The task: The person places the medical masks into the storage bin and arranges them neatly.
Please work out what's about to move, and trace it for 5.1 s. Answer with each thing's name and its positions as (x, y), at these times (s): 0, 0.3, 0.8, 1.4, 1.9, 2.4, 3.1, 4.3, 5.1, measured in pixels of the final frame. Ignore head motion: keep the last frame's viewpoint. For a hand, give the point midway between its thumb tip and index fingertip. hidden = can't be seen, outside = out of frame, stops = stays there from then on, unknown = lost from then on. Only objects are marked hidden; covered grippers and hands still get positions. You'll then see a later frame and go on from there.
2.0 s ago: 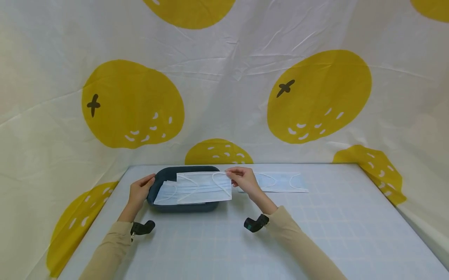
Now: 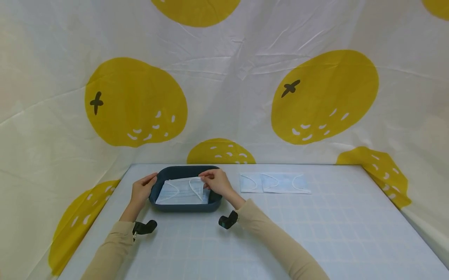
right hand: (198, 178) (198, 181) (199, 181) (203, 180) (209, 177) (221, 177) (248, 179) (302, 185) (305, 177)

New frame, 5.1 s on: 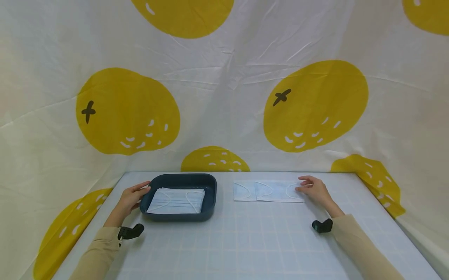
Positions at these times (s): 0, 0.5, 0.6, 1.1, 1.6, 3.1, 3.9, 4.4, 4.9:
light blue medical mask: (280, 191) (280, 191) (280, 191) (280, 191) (280, 191) (280, 195) (283, 193) (277, 193) (267, 193)
right hand: (299, 185) (297, 183) (297, 184) (297, 185) (298, 185) (304, 187) (309, 187) (304, 185) (294, 183)

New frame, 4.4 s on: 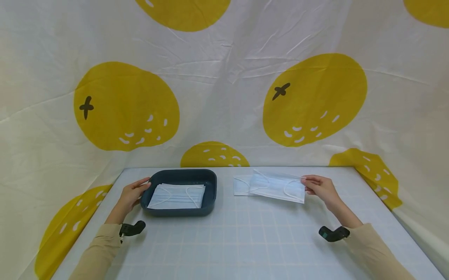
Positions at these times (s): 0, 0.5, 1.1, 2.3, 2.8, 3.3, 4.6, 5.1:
light blue medical mask: (277, 187) (267, 187) (246, 183) (200, 189) (188, 190) (178, 192) (175, 195) (175, 196)
right hand: (303, 179) (293, 178) (272, 174) (222, 178) (209, 179) (200, 180) (191, 185) (191, 188)

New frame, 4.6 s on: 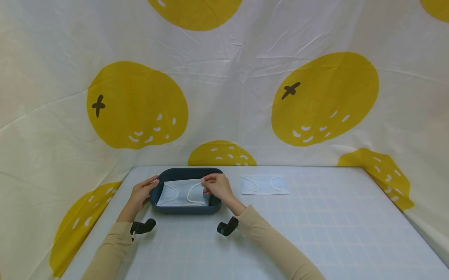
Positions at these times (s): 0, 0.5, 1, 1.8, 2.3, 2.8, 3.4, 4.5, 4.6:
right hand: (200, 183) (199, 186) (200, 187) (202, 184) (212, 183) (231, 182) (256, 184) (290, 184) (291, 184)

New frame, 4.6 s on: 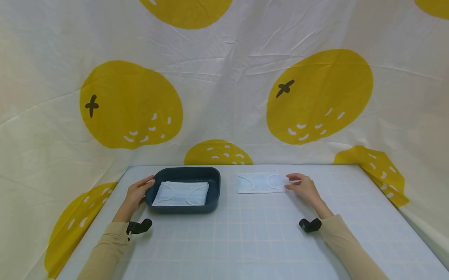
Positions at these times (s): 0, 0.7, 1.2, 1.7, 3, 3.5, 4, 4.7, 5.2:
light blue medical mask: (261, 183) (261, 183) (261, 183) (261, 183) (259, 184) (257, 186) (256, 185) (252, 184) (238, 182)
right hand: (287, 182) (286, 178) (281, 177) (278, 177) (280, 181) (280, 183) (280, 182) (277, 180) (264, 179)

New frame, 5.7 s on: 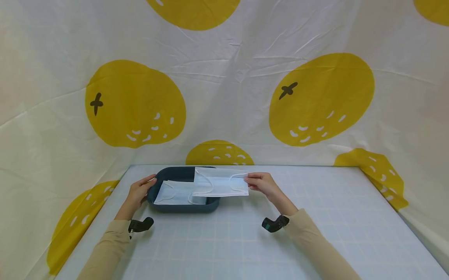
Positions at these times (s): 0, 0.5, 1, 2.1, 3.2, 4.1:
light blue medical mask: (221, 183) (201, 183) (190, 186) (182, 189) stops
right hand: (245, 179) (225, 177) (213, 178) (202, 180) (201, 184) (202, 185)

